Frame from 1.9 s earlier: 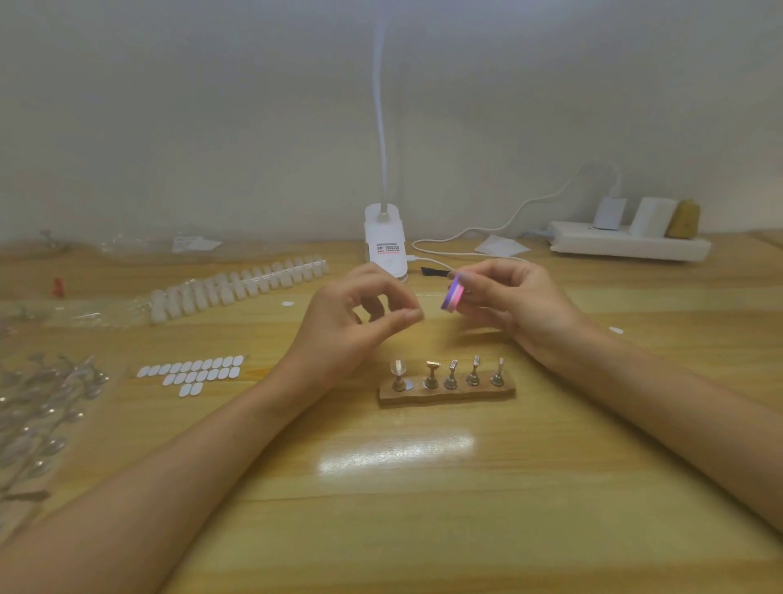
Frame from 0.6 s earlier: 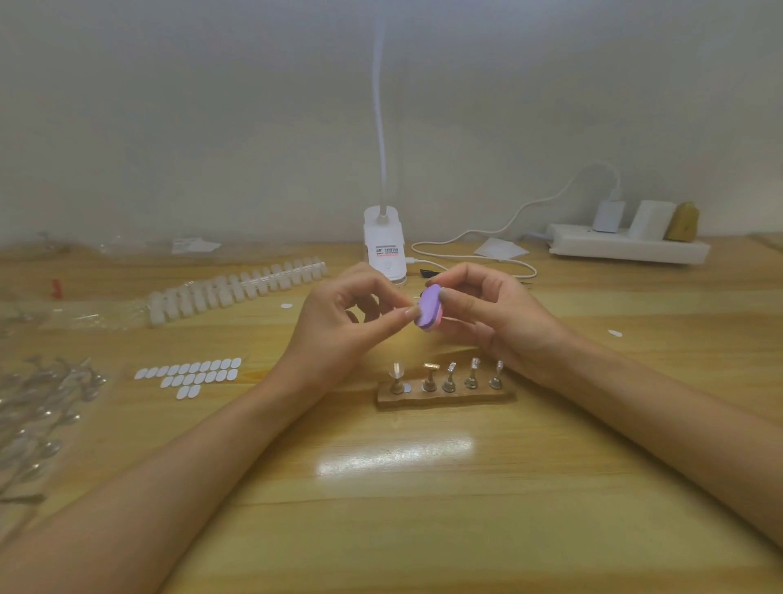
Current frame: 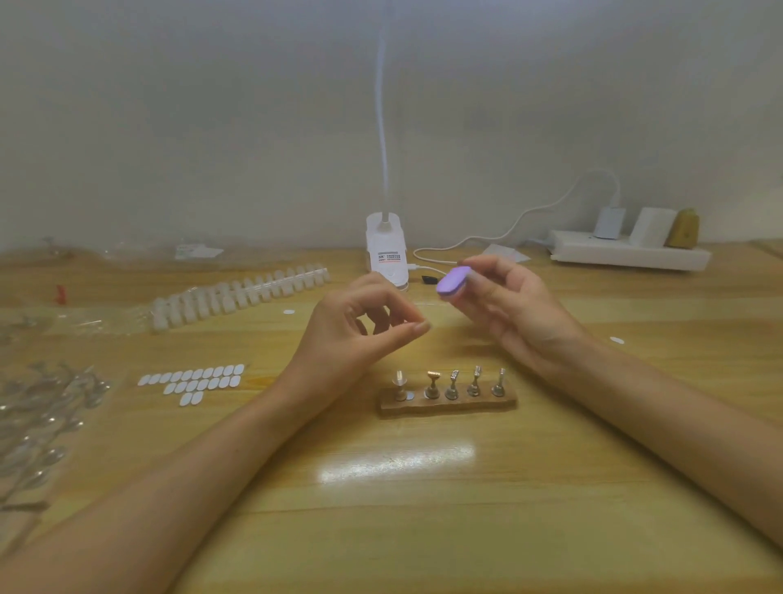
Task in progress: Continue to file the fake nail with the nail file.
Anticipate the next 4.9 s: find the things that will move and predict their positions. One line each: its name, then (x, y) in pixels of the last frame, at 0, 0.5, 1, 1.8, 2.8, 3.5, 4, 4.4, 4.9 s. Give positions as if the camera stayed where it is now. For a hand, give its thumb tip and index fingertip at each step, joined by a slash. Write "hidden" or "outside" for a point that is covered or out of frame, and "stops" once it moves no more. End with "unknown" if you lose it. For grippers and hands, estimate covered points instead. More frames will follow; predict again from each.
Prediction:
purple and pink nail buffer: (453, 282) (448, 312) (446, 327) stops
clear fake nail: (427, 322) (415, 314) (419, 329) (429, 338) (426, 376) (422, 377) (425, 375) stops
left hand: (429, 327)/(422, 328) (423, 317)/(420, 323) (427, 329)/(426, 338) (436, 338)/(440, 343) (442, 385)/(429, 303) (433, 389)/(411, 284) (437, 389)/(418, 283) (436, 381)/(423, 285) (378, 313)/(386, 289)
right hand: (463, 277)/(455, 267) (455, 303)/(452, 293) (425, 338)/(410, 315) (432, 344)/(426, 332) (432, 384)/(426, 374) (419, 383)/(423, 378) (409, 362)/(421, 354) (479, 290)/(472, 281) (466, 308)/(458, 285)

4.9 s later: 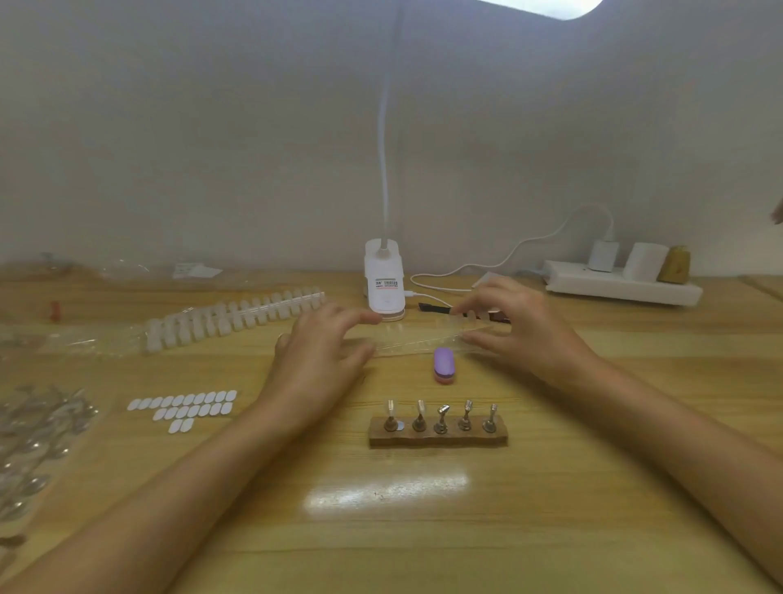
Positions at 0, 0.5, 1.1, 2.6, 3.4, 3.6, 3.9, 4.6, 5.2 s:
purple and pink nail buffer: (444, 364) (444, 364) (444, 364) (417, 361) (417, 350) (414, 355) (425, 341) (423, 342) (413, 374)
clear fake nail: hidden hidden (369, 338) (406, 349) (402, 341) (404, 345) stops
strip of clear fake nails: (418, 339) (408, 340) (391, 375) stops
left hand: (374, 341)/(383, 317) (375, 344)/(364, 342) (371, 335)/(366, 338) (414, 348)/(403, 351) (406, 342)/(400, 347) (408, 347)/(402, 350) stops
right hand: (462, 337)/(455, 314) (462, 338)/(453, 314) (469, 335)/(467, 309) (424, 348)/(429, 330) (423, 339)/(423, 300) (415, 346)/(415, 297) (429, 330)/(431, 286) (422, 328)/(423, 287) (412, 347)/(407, 291)

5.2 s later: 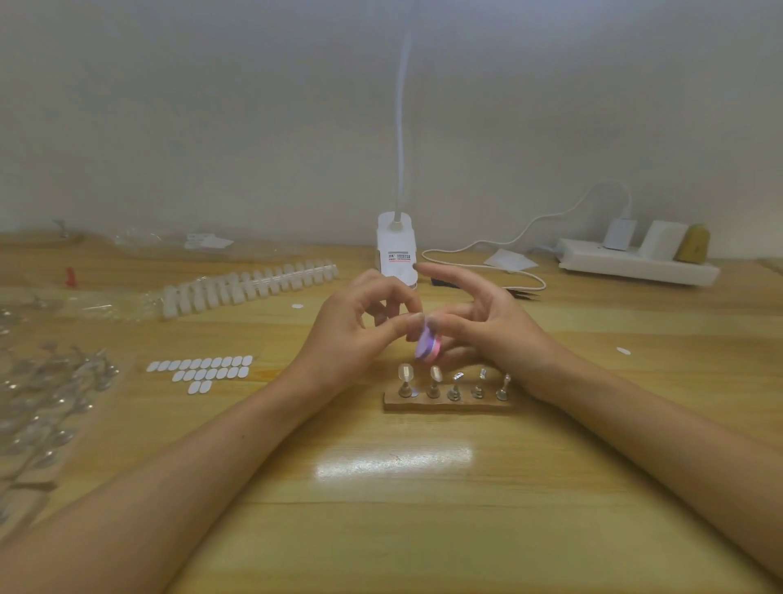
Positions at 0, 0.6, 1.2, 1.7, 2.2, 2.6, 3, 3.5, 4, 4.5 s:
purple and pink nail buffer: (427, 343) (436, 311) (439, 315) (448, 332) (459, 338) stops
clear fake nail: (423, 316) (425, 311) (429, 317) (417, 292) (469, 315) (468, 362) (459, 368) (455, 374) stops
left hand: (424, 315)/(420, 320) (426, 313)/(421, 316) (429, 319)/(423, 319) (419, 294)/(413, 299) (481, 309)/(472, 318) (463, 390)/(464, 336) (476, 384)/(459, 308) (476, 383)/(444, 303) (473, 385)/(439, 291) (473, 393)/(455, 297)
right hand: (427, 315)/(422, 262) (437, 302)/(440, 253) (441, 295)/(444, 253) (444, 319)/(430, 301) (466, 324)/(464, 307) (471, 373)/(466, 354) (459, 378)/(456, 364) (454, 382)/(447, 373) (456, 380)/(450, 368) (457, 349)/(445, 327)

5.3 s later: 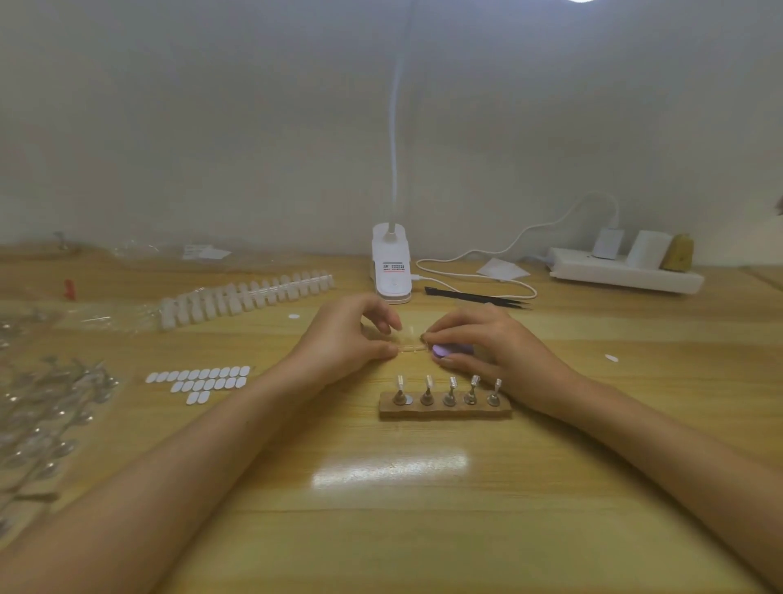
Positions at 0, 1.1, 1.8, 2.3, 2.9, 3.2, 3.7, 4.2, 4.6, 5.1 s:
purple and pink nail buffer: (449, 350) (454, 343) (431, 331) (423, 341) (431, 333) (423, 338) (432, 324) (438, 325) (441, 315) (440, 324)
clear fake nail: (399, 337) (383, 299) (416, 316) (416, 318) stops
left hand: (400, 351)/(401, 328) (385, 299)/(375, 304) (416, 319)/(413, 323) (417, 320)/(412, 323) (420, 320)/(417, 324) (418, 322)/(415, 326) stops
right hand: (437, 356)/(421, 339) (441, 351)/(424, 330) (431, 339)/(425, 307) (428, 333)/(421, 301) (430, 332)/(431, 275) (428, 336)/(434, 268) (429, 330)/(457, 256) (432, 333)/(445, 264) (438, 324)/(453, 263) (437, 326)/(454, 262)

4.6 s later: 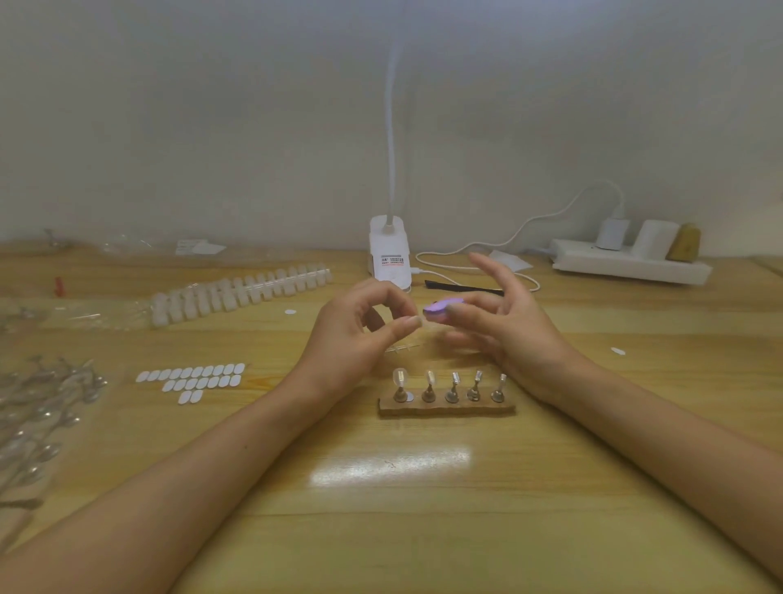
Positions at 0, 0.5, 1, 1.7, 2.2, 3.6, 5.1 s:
purple and pink nail buffer: (443, 309) (442, 318) (435, 324) (444, 311) (448, 310) (452, 301) (460, 357)
left hand: (421, 316)/(416, 323) (418, 318)/(415, 325) (420, 316)/(415, 321) (420, 317)/(417, 321) (418, 316)/(417, 320) (424, 318)/(421, 321) (433, 312)/(432, 318)
right hand: (439, 318)/(454, 255) (438, 320)/(455, 254) (442, 311)/(455, 252) (445, 301)/(466, 244) (446, 300)/(466, 244) (455, 293)/(463, 249) (431, 328)/(429, 308)

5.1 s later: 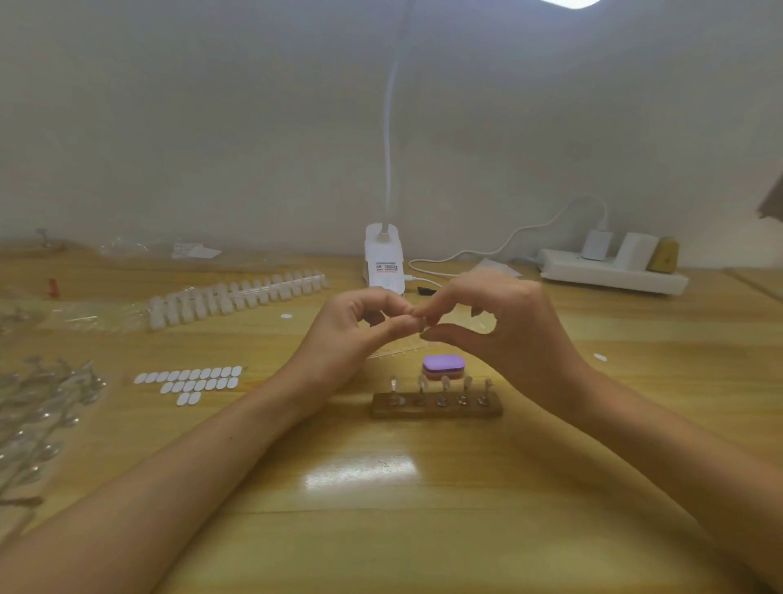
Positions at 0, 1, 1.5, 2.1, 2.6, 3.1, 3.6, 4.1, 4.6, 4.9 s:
purple and pink nail buffer: (444, 366) (444, 366) (444, 366) (444, 366) (444, 366) (444, 366) (444, 366) (445, 365) (437, 345) (434, 355)
clear fake nail: (422, 323) (463, 382) stops
clear fake nail: hidden hidden hidden hidden hidden (411, 337) (385, 324) (412, 330) (422, 333) (430, 341)
strip of clear fake nails: (400, 350) (400, 350) (400, 350) (400, 350) (421, 343) (424, 344) (411, 345) (406, 348) hidden hidden
left hand: (425, 318)/(424, 324) (492, 382)/(472, 321) (484, 384)/(471, 312) (457, 347)/(450, 291) (416, 349)/(408, 333) (415, 350)/(409, 335) (386, 322)/(382, 324) (414, 333)/(407, 334) (424, 332)/(418, 331) (432, 336)/(427, 337)
right hand: (423, 333)/(421, 314) (462, 390)/(465, 380) (460, 388)/(467, 383) (485, 327)/(471, 339) (456, 343)/(432, 330) (464, 349)/(436, 336) (466, 351)/(437, 339) (444, 375)/(432, 354) (438, 350)/(428, 332) (437, 349)/(423, 340)

